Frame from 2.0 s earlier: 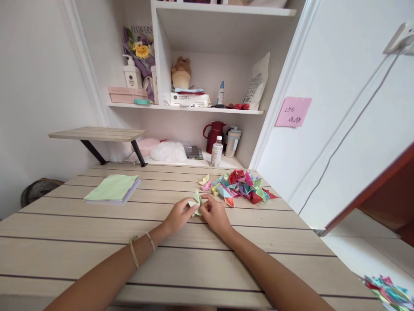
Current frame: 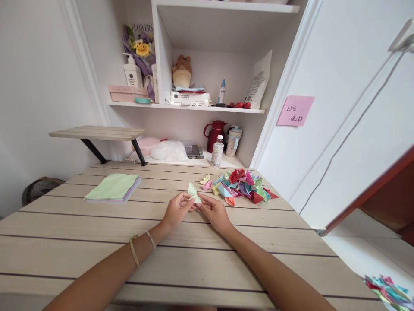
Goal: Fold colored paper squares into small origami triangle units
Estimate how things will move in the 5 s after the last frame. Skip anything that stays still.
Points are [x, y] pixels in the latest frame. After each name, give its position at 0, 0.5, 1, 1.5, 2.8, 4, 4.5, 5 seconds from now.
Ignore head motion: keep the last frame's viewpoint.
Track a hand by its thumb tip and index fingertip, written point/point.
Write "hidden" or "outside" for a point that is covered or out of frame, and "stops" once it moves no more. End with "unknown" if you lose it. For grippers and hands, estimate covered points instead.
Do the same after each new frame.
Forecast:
left hand: [194, 201]/[193, 200] [193, 200]/[193, 196] [199, 210]/[194, 199] [197, 212]/[194, 200] [194, 205]/[193, 192] [193, 196]/[194, 196] [194, 196]/[192, 194] [197, 202]/[195, 195]
right hand: [198, 206]/[196, 194] [198, 208]/[196, 194] [199, 204]/[195, 200] [199, 204]/[194, 200] [201, 205]/[195, 194] [204, 195]/[201, 197] [202, 197]/[202, 194] [201, 200]/[198, 193]

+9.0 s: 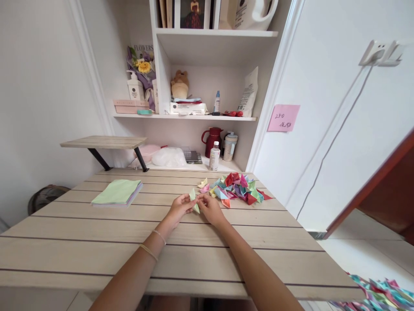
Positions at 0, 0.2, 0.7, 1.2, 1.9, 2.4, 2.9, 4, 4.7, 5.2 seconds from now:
small light green origami piece: [194, 200] [190, 198] [191, 200] [192, 198] [202, 186] hidden hidden hidden hidden hidden
light green paper square: [117, 192] [117, 192] [117, 192] [117, 192] [117, 192] [117, 192] [116, 190] [191, 203] [194, 194] [192, 190]
left hand: [196, 202]/[194, 198] [194, 200]/[192, 198] [194, 200]/[192, 202] [188, 192]/[189, 191] [157, 188]/[152, 179] [133, 200]/[129, 195] [132, 193]/[132, 193] [189, 206]/[187, 207] [188, 199]/[188, 198] [183, 194]/[175, 187]
right hand: [199, 201]/[196, 200] [195, 203]/[195, 194] [198, 202]/[197, 200] [202, 201]/[198, 196] [208, 197]/[206, 194] [215, 195]/[214, 186] [211, 196]/[209, 190] [201, 202]/[202, 209] [208, 192]/[209, 196] [205, 195]/[211, 198]

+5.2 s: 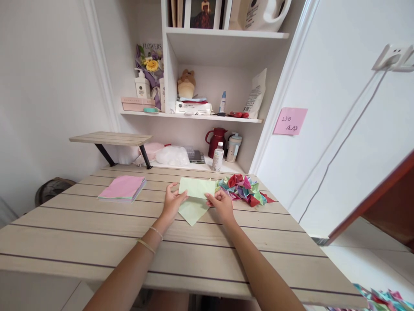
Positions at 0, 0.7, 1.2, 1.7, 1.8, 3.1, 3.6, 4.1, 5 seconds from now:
light green paper square: [197, 189] [193, 189] [201, 194] [199, 192] [198, 191] [199, 196] [203, 200] [200, 209] [198, 207]
left hand: [187, 192]/[179, 185] [194, 197]/[188, 187] [197, 199]/[193, 190] [198, 203]/[196, 190] [198, 202]/[197, 192] [196, 201]/[191, 189] [197, 203]/[195, 199] stops
right hand: [208, 195]/[215, 198] [203, 204]/[199, 199] [205, 201]/[203, 197] [205, 203]/[202, 195] [206, 201]/[204, 197] [206, 197]/[203, 198] [206, 197]/[204, 203] [205, 201]/[204, 204] [205, 206]/[201, 193]

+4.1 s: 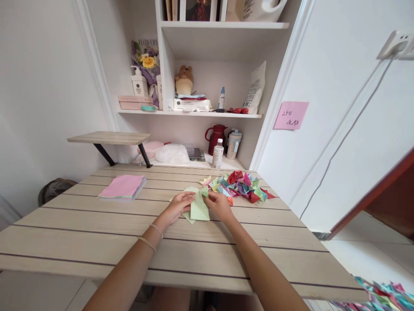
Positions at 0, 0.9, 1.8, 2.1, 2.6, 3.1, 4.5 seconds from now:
left hand: [194, 199]/[196, 195] [195, 202]/[195, 197] [194, 206]/[195, 197] [192, 197]/[194, 197] [197, 199]/[196, 202] [195, 198]/[194, 194] [197, 209]/[195, 201]
right hand: [204, 198]/[203, 202] [205, 203]/[200, 191] [205, 211]/[200, 195] [204, 209]/[201, 198] [199, 215]/[200, 207] [203, 198]/[206, 193] [202, 203]/[199, 202]

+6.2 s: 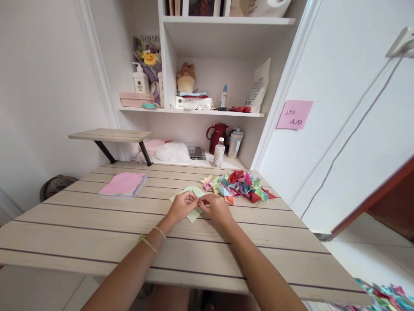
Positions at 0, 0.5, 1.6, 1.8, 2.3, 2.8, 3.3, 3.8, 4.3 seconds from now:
left hand: [198, 203]/[198, 203] [197, 203]/[198, 205] [196, 206]/[197, 208] [195, 204]/[195, 204] [194, 201]/[196, 204] [196, 200]/[199, 195] stops
right hand: [201, 203]/[198, 204] [202, 203]/[198, 205] [200, 200]/[197, 203] [201, 200]/[200, 207] [198, 200]/[196, 205] [204, 199]/[200, 196] [205, 196]/[201, 189] [203, 196]/[200, 194] [202, 198]/[201, 195]

